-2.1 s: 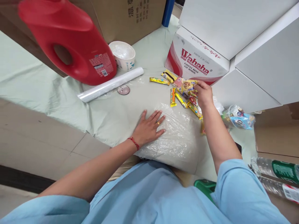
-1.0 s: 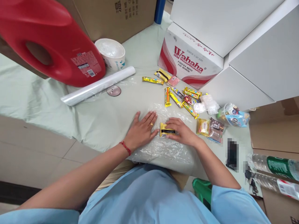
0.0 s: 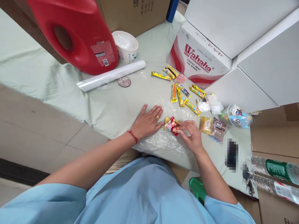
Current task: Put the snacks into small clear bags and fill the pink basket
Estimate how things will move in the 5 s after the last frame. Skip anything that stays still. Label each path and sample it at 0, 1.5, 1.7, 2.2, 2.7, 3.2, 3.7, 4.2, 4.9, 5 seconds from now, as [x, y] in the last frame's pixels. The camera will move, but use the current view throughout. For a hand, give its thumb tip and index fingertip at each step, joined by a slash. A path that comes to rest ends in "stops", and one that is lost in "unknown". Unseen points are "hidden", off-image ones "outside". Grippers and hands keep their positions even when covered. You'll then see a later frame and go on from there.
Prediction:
yellow snack packet with dark stripe: [167, 123] [167, 123] [167, 123] [166, 124] [166, 124] [170, 129] [174, 134] stops
clear plastic wrap sheet: [168, 134] [168, 134] [168, 134] [168, 134] [168, 134] [168, 134] [168, 134] [169, 130] [171, 123] [171, 123]
left hand: [163, 122]/[165, 111] [163, 122]/[165, 110] [163, 122]/[165, 111] [163, 122]/[165, 111] [163, 122]/[165, 111] [162, 122]/[165, 110] [153, 123]/[158, 111] [143, 139]/[141, 140] [152, 113]/[148, 117] [152, 112]/[148, 117]
right hand: [175, 132]/[174, 129] [171, 131]/[168, 119] [171, 130]/[167, 120] [167, 131]/[169, 115] [171, 124]/[169, 116] [168, 130]/[167, 119] [183, 157]/[184, 150] [189, 152]/[185, 152] [191, 123]/[188, 118] [189, 126]/[184, 121]

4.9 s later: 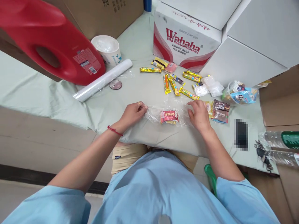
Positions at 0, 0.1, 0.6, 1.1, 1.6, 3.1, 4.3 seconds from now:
left hand: [147, 108]/[145, 113] [147, 107]/[144, 112] [146, 106]/[145, 107] [149, 105]/[146, 107] [156, 126]/[159, 124] [167, 122]/[173, 116] [162, 120]/[167, 119]
right hand: [188, 110]/[185, 106] [186, 112]/[181, 109] [167, 124]/[162, 116] [167, 124]/[162, 115] [166, 124]/[162, 113] [173, 105]/[175, 105] [169, 123]/[167, 117]

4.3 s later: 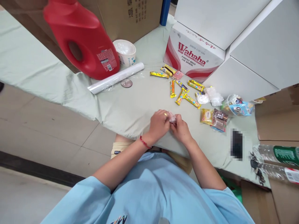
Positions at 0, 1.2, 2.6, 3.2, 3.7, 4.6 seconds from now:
clear plastic wrap sheet: [172, 118] hidden [208, 107] hidden hidden [208, 107]
small clear plastic bag: [202, 98] [202, 98] [202, 98] [202, 98] [197, 96] [175, 129]
left hand: [166, 121]/[170, 120] [162, 134]/[168, 130] [160, 136]/[167, 131] [159, 136]/[167, 131] [160, 137]/[167, 132] [167, 127]/[169, 128]
right hand: [171, 125]/[170, 118] [158, 116]/[164, 113] [212, 107]/[211, 105] [204, 109]/[204, 103] [199, 100]/[198, 99] [212, 117]/[210, 114]

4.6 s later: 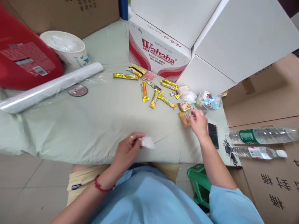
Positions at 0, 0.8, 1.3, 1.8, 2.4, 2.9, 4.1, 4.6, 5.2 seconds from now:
small clear plastic bag: [148, 142] [123, 129] [122, 130] [125, 124] [143, 119] [144, 114] [147, 126] [149, 130] [149, 130]
clear snack tub with blue label: [209, 101] [223, 108] [225, 97] stops
left hand: [141, 138]/[145, 137] [112, 129]/[114, 128] [111, 129]/[113, 128] [116, 128]/[116, 128] [141, 124]/[136, 121] [142, 124]/[136, 127] [145, 126]/[144, 130] [148, 127]/[149, 130] [146, 125]/[144, 129]
right hand: [188, 116]/[187, 113] [218, 112]/[218, 113] [220, 100]/[218, 100] [217, 105]/[216, 102] [144, 126]/[144, 126] [163, 113]/[159, 113] [155, 118]/[155, 117] [148, 126]/[147, 123] [150, 123]/[150, 121]

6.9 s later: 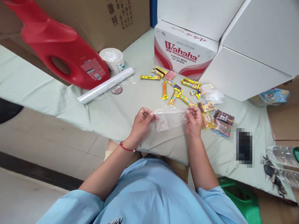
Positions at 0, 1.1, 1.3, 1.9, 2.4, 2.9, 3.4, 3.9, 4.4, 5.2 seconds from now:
small clear plastic bag: [170, 119] [158, 120] [163, 121] [182, 122] [161, 112] [161, 118] [159, 117] [153, 123] [157, 123] [158, 122]
right hand: [186, 111]/[189, 108] [181, 115]/[182, 115] [177, 115]/[178, 117] [176, 116]/[177, 116] [181, 113]/[182, 113] [181, 113]/[183, 114] [176, 121]/[176, 114] [184, 111]/[188, 115] [186, 109]/[189, 113] [189, 130]/[190, 126]

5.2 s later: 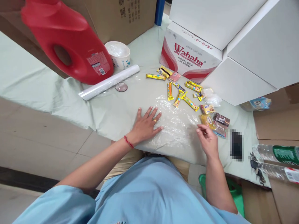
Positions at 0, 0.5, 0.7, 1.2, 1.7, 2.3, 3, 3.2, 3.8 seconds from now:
small clear plastic bag: [174, 123] [165, 128] stops
yellow and orange snack stick: [170, 91] [170, 91] [170, 91] [170, 91] [170, 91] [170, 91] [168, 90] [171, 95] [164, 125]
yellow snack stick: [178, 98] [178, 98] [178, 98] [178, 98] [178, 98] [178, 100] [171, 88] [173, 90] [166, 114]
yellow snack stick: [191, 103] [191, 103] [191, 103] [191, 103] [191, 103] [182, 94] [173, 87] [178, 89] [171, 115]
left hand: [161, 127]/[162, 114] [159, 127]/[159, 114] [160, 135]/[160, 116] [158, 131]/[160, 117] [154, 126]/[156, 115] [154, 126]/[156, 114] [154, 126]/[155, 113] stops
right hand: [195, 131]/[195, 127] [192, 150]/[186, 147] [187, 138]/[183, 131] [176, 135]/[171, 128] [189, 116]/[185, 113] [179, 96]/[184, 97] [169, 96]/[173, 91] [172, 100]/[174, 96] [169, 121]/[170, 120]

